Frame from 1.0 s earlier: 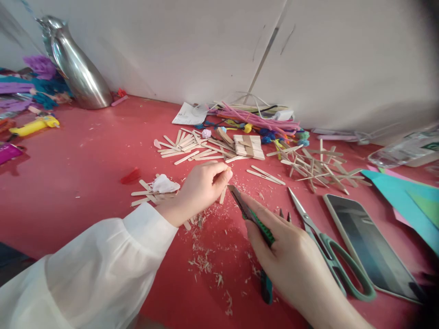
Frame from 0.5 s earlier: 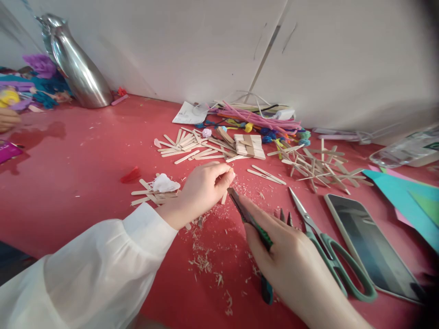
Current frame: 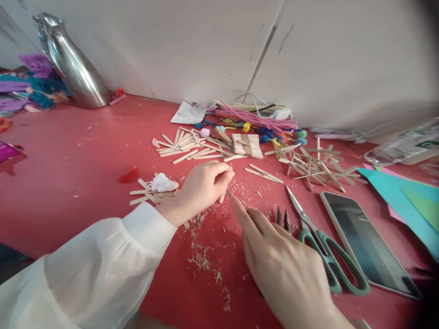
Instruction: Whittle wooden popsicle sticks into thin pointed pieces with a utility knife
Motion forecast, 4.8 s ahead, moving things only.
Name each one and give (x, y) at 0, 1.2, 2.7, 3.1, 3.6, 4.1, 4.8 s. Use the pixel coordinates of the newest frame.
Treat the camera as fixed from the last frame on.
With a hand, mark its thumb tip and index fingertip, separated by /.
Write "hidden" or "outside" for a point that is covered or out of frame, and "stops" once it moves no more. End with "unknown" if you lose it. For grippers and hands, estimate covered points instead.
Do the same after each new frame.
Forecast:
left hand: (233, 171)/(222, 188) (231, 172)/(226, 185) (220, 170)/(225, 175) (227, 174)/(226, 181) (225, 174)/(227, 172) stops
right hand: (256, 229)/(236, 200) (248, 218)/(237, 192) (253, 217)/(239, 190) (250, 221)/(237, 192) stops

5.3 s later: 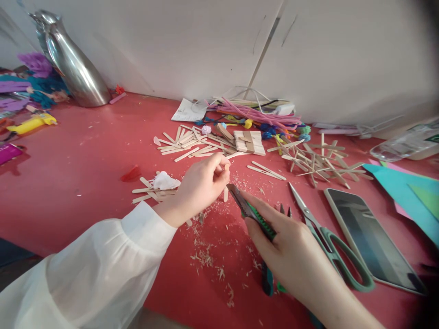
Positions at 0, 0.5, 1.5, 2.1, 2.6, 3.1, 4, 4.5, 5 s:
green and black utility knife: (258, 217) (257, 222) (259, 223) (258, 223) (256, 224) (253, 227) (261, 221) stops
left hand: (227, 172)/(229, 172) (228, 173)/(231, 174) (228, 173)/(232, 172) (229, 174)/(233, 175) (230, 174)/(235, 176) (232, 176)/(238, 176) (231, 175)/(240, 171) (232, 176)/(240, 173) (229, 173)/(234, 171)
right hand: (254, 220)/(238, 191) (255, 221)/(237, 192) (257, 221)/(242, 191) (259, 221)/(240, 192) (256, 219)/(240, 193) (261, 227)/(242, 201) (259, 220)/(242, 195) (251, 223)/(239, 196) (257, 219)/(242, 191)

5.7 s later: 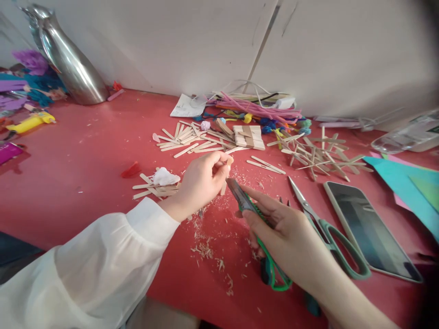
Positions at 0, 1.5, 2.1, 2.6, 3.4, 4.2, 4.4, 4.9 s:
green and black utility knife: (255, 214) (252, 220) (269, 201) (265, 201) (267, 202) (261, 208) (269, 201) (268, 202)
wooden popsicle stick: (226, 179) (231, 178) (237, 174) (236, 166) (240, 162) stops
left hand: (227, 167)/(230, 168) (230, 169)/(243, 164) (233, 178)/(232, 180) (234, 176)/(235, 176) (235, 174)/(233, 181) (233, 178)/(233, 186) stops
right hand: (246, 212)/(239, 187) (259, 217)/(242, 192) (261, 205)/(252, 177) (258, 207)/(248, 180) (256, 206)/(249, 179) (261, 207)/(248, 180) stops

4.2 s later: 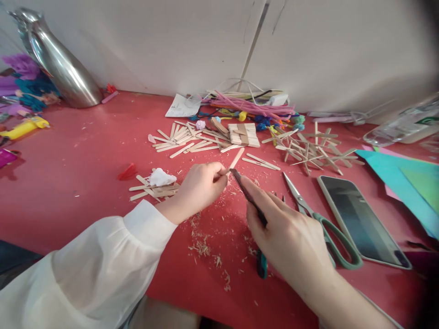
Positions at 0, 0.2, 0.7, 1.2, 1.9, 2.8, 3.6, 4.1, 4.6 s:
green and black utility knife: (255, 205) (263, 198) (262, 199) (255, 202) (257, 201) (258, 198) (254, 204) (258, 204) (259, 201)
right hand: (255, 204)/(242, 178) (256, 204)/(244, 175) (254, 204)/(244, 176) (246, 201)/(243, 176) (251, 206)/(242, 178) (250, 204)/(243, 175) (253, 204)/(241, 177) stops

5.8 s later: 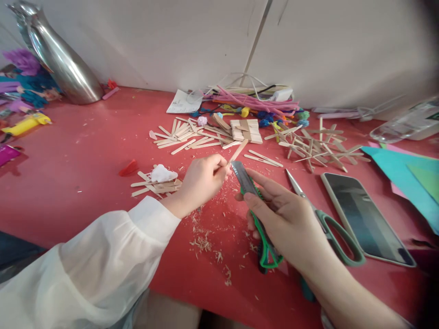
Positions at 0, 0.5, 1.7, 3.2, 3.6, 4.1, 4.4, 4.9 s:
right hand: (245, 195)/(244, 171) (247, 196)/(243, 170) (253, 202)/(244, 171) (250, 202)/(243, 174) (257, 202)/(246, 174) (261, 203)/(248, 176) (261, 201)/(248, 173) (260, 200)/(248, 170)

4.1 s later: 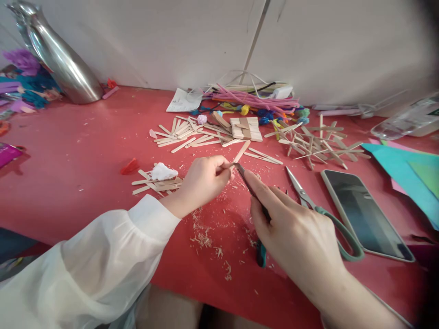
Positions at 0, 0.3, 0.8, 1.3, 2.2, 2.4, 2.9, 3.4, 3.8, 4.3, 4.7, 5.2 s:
green and black utility knife: (257, 199) (261, 196) (262, 193) (260, 193) (255, 190) (255, 188) (253, 176) (251, 188) (252, 194) (254, 190) (246, 185) (255, 186)
wooden popsicle stick: (239, 156) (236, 156) (235, 153) (236, 154) (231, 153) (226, 153) (223, 151) (223, 151) (225, 151) stops
left hand: (231, 171)/(233, 177) (229, 170)/(231, 176) (229, 168)/(231, 175) (231, 168)/(230, 176) (230, 165)/(230, 172) (228, 163)/(231, 165) (225, 161)/(222, 159) (225, 162)/(220, 168) (229, 161)/(223, 169) (226, 162)/(222, 171) (226, 165)/(224, 172) (228, 162)/(222, 170)
right hand: (260, 200)/(247, 173) (260, 197)/(247, 170) (259, 196)/(247, 167) (251, 199)/(245, 172) (247, 196)/(241, 167) (250, 195)/(241, 166) (250, 187)/(240, 157) (255, 193)/(235, 162) (256, 196)/(238, 163) (254, 196)/(237, 161) (262, 207)/(236, 171) (251, 194)/(238, 158)

